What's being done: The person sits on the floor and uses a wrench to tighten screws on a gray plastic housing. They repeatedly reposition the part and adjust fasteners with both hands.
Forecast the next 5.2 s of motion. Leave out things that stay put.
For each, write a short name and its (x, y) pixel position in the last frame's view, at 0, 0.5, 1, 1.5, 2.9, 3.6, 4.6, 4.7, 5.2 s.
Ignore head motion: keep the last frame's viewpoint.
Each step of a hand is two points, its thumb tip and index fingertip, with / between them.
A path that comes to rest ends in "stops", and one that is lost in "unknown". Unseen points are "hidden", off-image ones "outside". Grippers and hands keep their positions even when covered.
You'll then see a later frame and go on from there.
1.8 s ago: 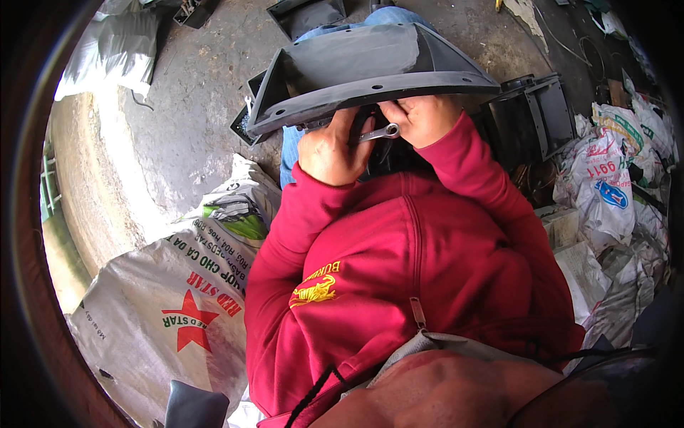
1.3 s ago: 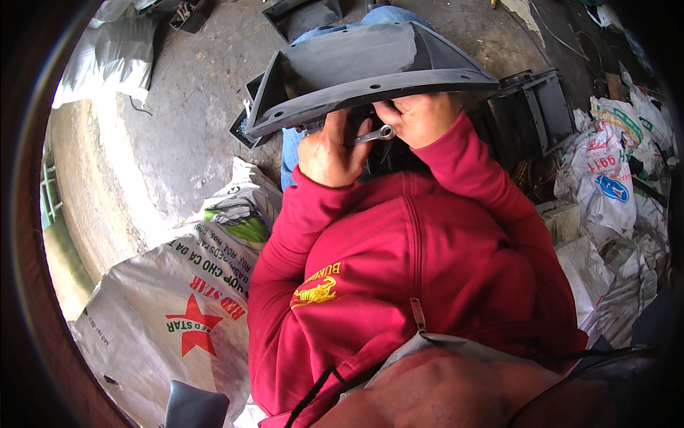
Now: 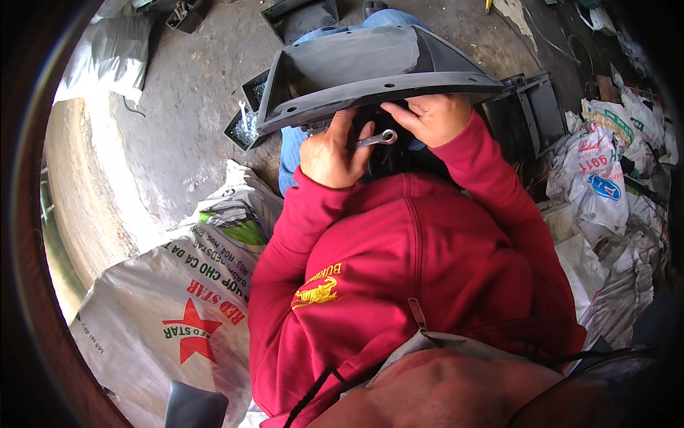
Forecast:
silver combination wrench: (370, 141) (362, 145) (364, 142) (362, 143) (353, 146) (352, 140) (371, 166) (360, 174) (264, 183)
left hand: (372, 130)/(357, 103) (372, 138)/(360, 101) (365, 131)/(353, 97) (362, 130)/(353, 100) (354, 132)/(347, 104) (350, 129)/(350, 102) (363, 168)/(368, 150) (357, 168)/(363, 153) (266, 179)/(275, 178)
right hand: (384, 103)/(405, 103) (379, 106)/(400, 102) (379, 107)/(383, 91) (380, 109)/(386, 89) (376, 116)/(388, 96) (393, 102)/(389, 91) (370, 118)/(339, 138) (365, 122)/(334, 139) (236, 129)/(235, 142)

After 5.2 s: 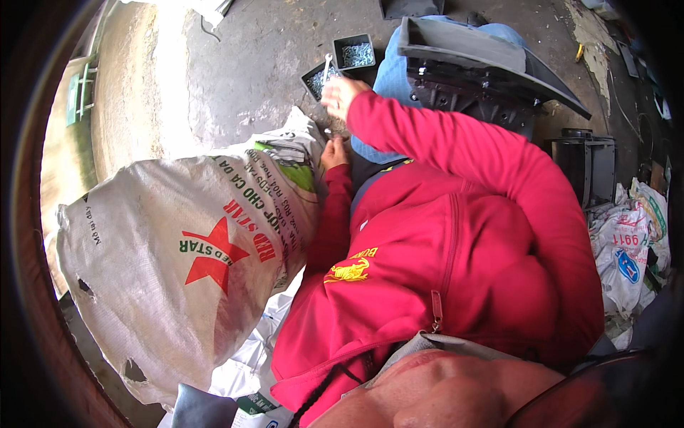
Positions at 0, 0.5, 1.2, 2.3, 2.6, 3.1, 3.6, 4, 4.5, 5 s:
gray plastic housing: (481, 77) (481, 83) (470, 74) (470, 65) stops
silver combination wrench: (329, 137) (324, 102) (434, 101) (445, 111) (482, 128) (451, 109) (403, 88) (489, 133) (419, 99) (415, 83)
left hand: (332, 134)/(341, 137) (336, 102)/(355, 97) (462, 94)/(460, 85) (473, 93)/(474, 84) (479, 102)/(484, 91) (475, 95)/(476, 84) (439, 64)/(442, 76) (488, 102)/(487, 98) (462, 80)/(453, 83) (456, 76)/(457, 76)
right hand: (326, 74)/(318, 87) (476, 126)/(480, 104) (472, 102)/(489, 86) (472, 99)/(493, 93) (472, 101)/(493, 87) (471, 100)/(492, 90) (465, 101)/(489, 98) (473, 101)/(495, 89) (468, 100)/(491, 94) (472, 101)/(496, 100)

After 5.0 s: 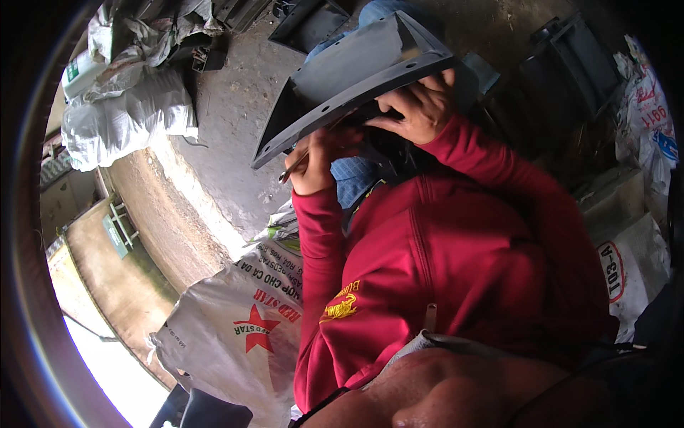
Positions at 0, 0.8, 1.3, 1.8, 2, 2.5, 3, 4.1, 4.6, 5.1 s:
silver combination wrench: (297, 163) (298, 169) (399, 135) (340, 159) (403, 131) (320, 165) (336, 157) (325, 162) (360, 139) (372, 142)
left hand: (323, 128)/(336, 115) (308, 130)/(337, 120) (375, 121)/(370, 111) (347, 121)/(350, 121) (376, 120)/(372, 106) (338, 126)/(343, 121) (356, 116)/(358, 110) (346, 122)/(350, 122) (367, 120)/(365, 118) (364, 112)/(361, 120)
right hand: (373, 117)/(387, 104) (373, 119)/(387, 107) (377, 116)/(383, 93) (372, 118)/(377, 98) (379, 118)/(379, 91) (371, 116)/(382, 95) (378, 115)/(393, 98) stops

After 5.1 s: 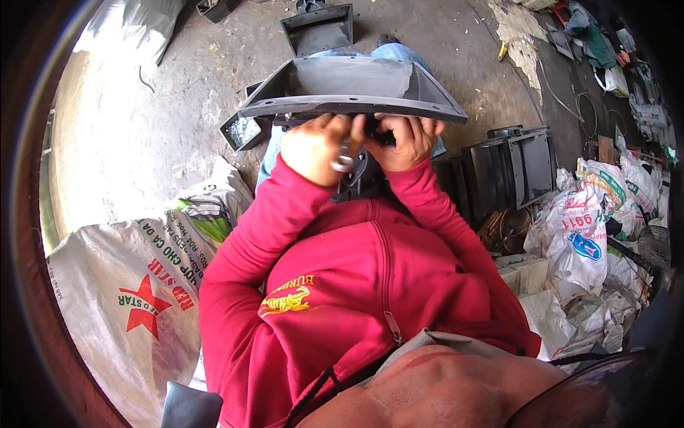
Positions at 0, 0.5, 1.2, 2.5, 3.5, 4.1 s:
silver combination wrench: (344, 152) (305, 149) (398, 142) (238, 158) (244, 155) (212, 162)
left hand: (352, 124)/(345, 128) (339, 124)/(341, 126) (375, 132)/(365, 129) (262, 121)/(279, 123) (262, 118)/(276, 119) (227, 126)/(253, 126)
right hand: (358, 130)/(380, 128) (353, 133)/(379, 132) (370, 122)/(387, 114) (319, 137)/(315, 114) (304, 141)/(297, 115) (300, 150)/(293, 115)

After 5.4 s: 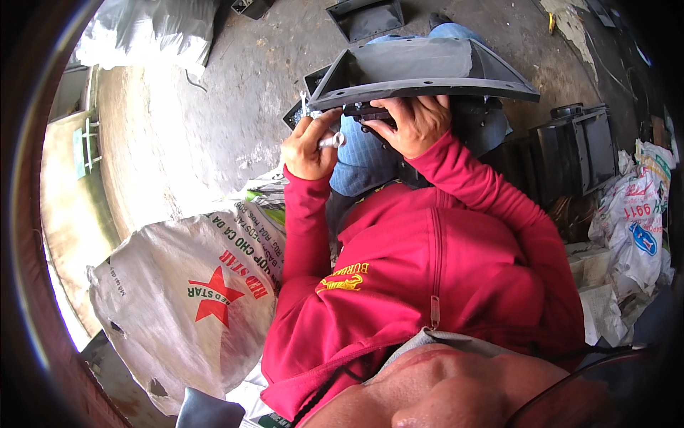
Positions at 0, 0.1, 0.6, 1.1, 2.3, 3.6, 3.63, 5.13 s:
silver combination wrench: (325, 142) (345, 136) (280, 139) (299, 130) (286, 147) (325, 145) (330, 145) (282, 151)
left hand: (337, 128)/(341, 105) (343, 127)/(350, 103) (296, 123)/(304, 124) (323, 113)/(328, 113) (308, 123)/(315, 117) (348, 121)/(348, 112) (352, 121)/(351, 111) (310, 125)/(318, 118)

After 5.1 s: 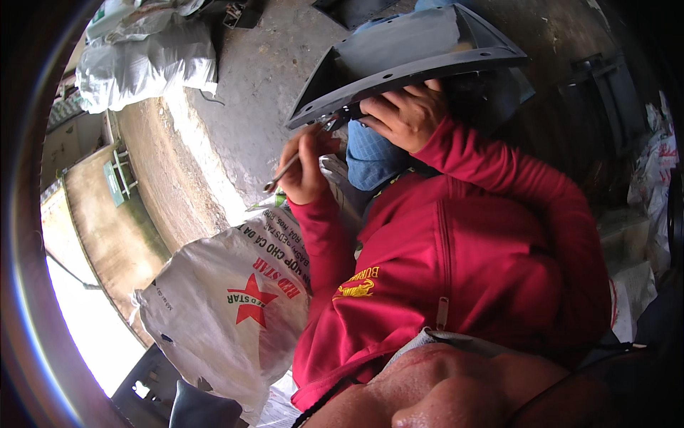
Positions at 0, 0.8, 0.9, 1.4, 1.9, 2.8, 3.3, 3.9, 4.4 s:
silver combination wrench: (289, 166) (280, 160) (300, 160) (295, 140) (322, 153) (341, 147) (283, 162) (292, 144) (320, 144)
left hand: (309, 135)/(316, 126) (303, 132)/(312, 125) (320, 129)/(323, 123) (307, 121)/(319, 109) (342, 121)/(339, 115) (345, 116)/(343, 107) (307, 130)/(318, 121) (292, 130)/(309, 121) (335, 111)/(339, 107)

